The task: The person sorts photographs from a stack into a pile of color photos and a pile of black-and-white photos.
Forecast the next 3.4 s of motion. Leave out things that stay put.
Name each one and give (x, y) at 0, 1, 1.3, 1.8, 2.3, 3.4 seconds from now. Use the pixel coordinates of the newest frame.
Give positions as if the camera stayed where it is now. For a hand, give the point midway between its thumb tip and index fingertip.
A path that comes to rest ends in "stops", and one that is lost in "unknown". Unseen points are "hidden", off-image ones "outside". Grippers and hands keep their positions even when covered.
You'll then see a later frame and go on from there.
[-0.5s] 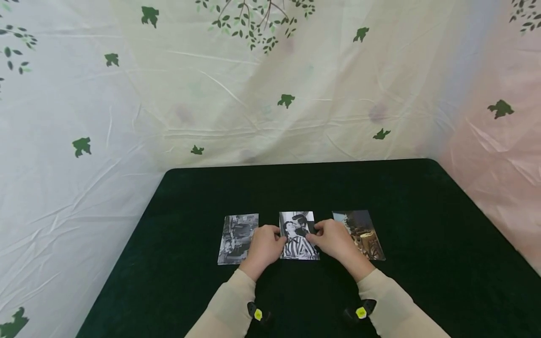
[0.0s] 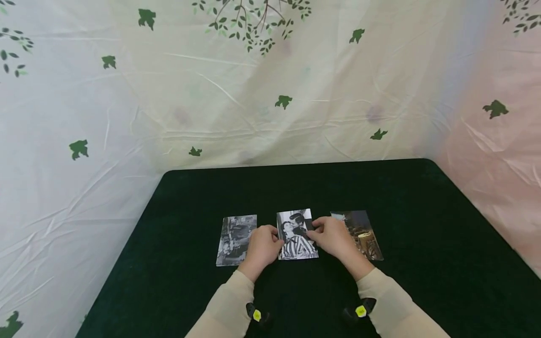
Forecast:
black-and-white photo of a couple with striped clothing: (297, 234) (291, 226) (279, 226) (248, 233) (239, 239) (238, 241)
left hand: (282, 236) (275, 226) (262, 226) (233, 232) (224, 239) (224, 240)
right hand: (311, 228) (308, 221) (295, 221) (265, 227) (255, 233) (255, 235)

